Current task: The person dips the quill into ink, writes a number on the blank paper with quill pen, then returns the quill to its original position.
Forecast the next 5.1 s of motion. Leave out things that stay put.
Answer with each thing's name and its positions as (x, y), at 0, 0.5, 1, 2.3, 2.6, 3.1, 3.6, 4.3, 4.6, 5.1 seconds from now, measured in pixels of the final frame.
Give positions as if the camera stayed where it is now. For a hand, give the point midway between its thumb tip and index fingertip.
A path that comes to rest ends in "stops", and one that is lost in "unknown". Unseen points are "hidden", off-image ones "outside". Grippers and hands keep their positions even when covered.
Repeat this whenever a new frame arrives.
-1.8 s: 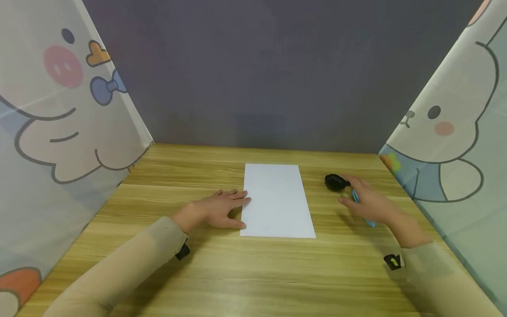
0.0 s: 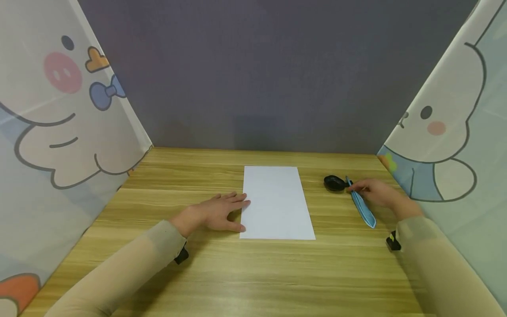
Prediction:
blue feather quill pen: (360, 204) (360, 204) (356, 197) (369, 169) (367, 168) (364, 167) (361, 167) (361, 166) (362, 167) (358, 159)
right hand: (357, 193) (360, 193) (362, 189) (356, 175) (355, 173) (352, 173) (349, 174) (349, 174) (351, 173) (344, 164)

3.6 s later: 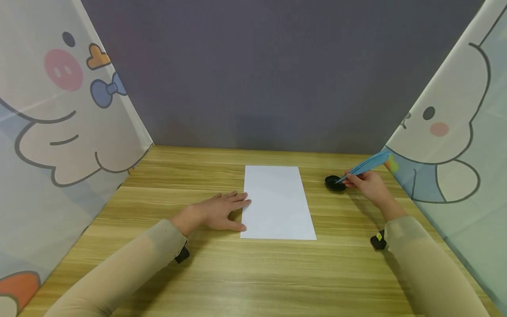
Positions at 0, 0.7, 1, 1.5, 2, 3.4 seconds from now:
blue feather quill pen: (363, 167) (363, 166) (364, 167) (360, 159) (339, 154) (304, 152)
right hand: (350, 174) (350, 174) (352, 173) (345, 164) (324, 160) (292, 158)

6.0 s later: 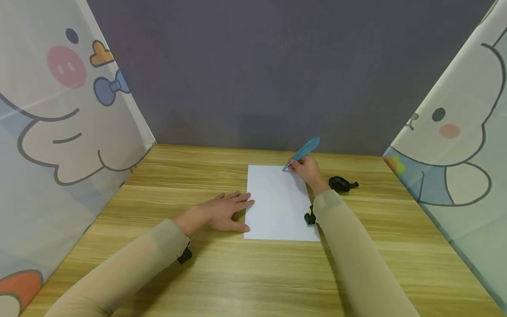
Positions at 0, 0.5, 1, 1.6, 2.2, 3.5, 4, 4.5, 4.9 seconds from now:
blue feather quill pen: (302, 153) (298, 154) (293, 156) (287, 158) (282, 162) (278, 168) (276, 172) (277, 177) (280, 182)
right hand: (291, 160) (287, 161) (282, 164) (275, 169) (270, 174) (266, 182) (264, 187) (265, 194) (269, 198)

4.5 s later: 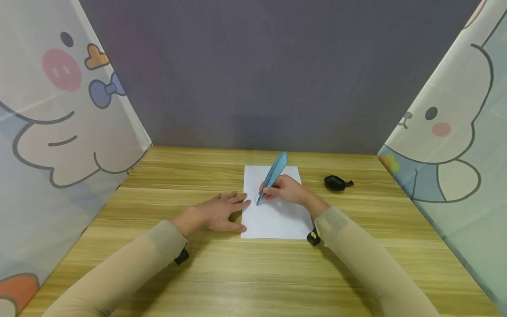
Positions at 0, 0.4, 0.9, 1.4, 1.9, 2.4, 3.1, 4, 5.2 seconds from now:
blue feather quill pen: (273, 177) (275, 182) (280, 185) (283, 189) (289, 191) (297, 192) (308, 188) (317, 180) (317, 173)
right hand: (261, 194) (264, 198) (269, 203) (274, 207) (279, 208) (288, 210) (299, 205) (308, 195) (308, 187)

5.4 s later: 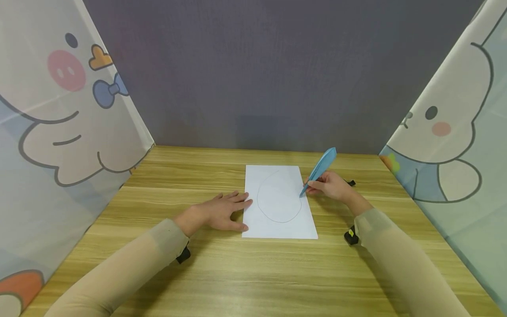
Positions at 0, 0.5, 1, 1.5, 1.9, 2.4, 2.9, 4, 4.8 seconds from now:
blue feather quill pen: (318, 172) (316, 169) (313, 167) (308, 165) (305, 164) (299, 163) (292, 163) (280, 165) (274, 167)
right hand: (309, 186) (307, 183) (303, 181) (298, 177) (295, 176) (288, 176) (281, 176) (270, 178) (263, 181)

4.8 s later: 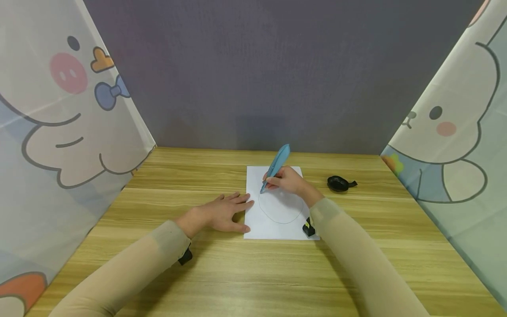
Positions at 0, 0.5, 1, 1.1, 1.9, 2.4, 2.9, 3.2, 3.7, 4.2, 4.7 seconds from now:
blue feather quill pen: (276, 167) (275, 168) (291, 162) (295, 164) (325, 174) (337, 175) (340, 174) (343, 174) (341, 181) (345, 174) (343, 175)
right hand: (265, 182) (264, 182) (278, 176) (283, 177) (314, 187) (326, 188) (328, 186) (330, 183) (329, 180) (334, 181) (332, 178)

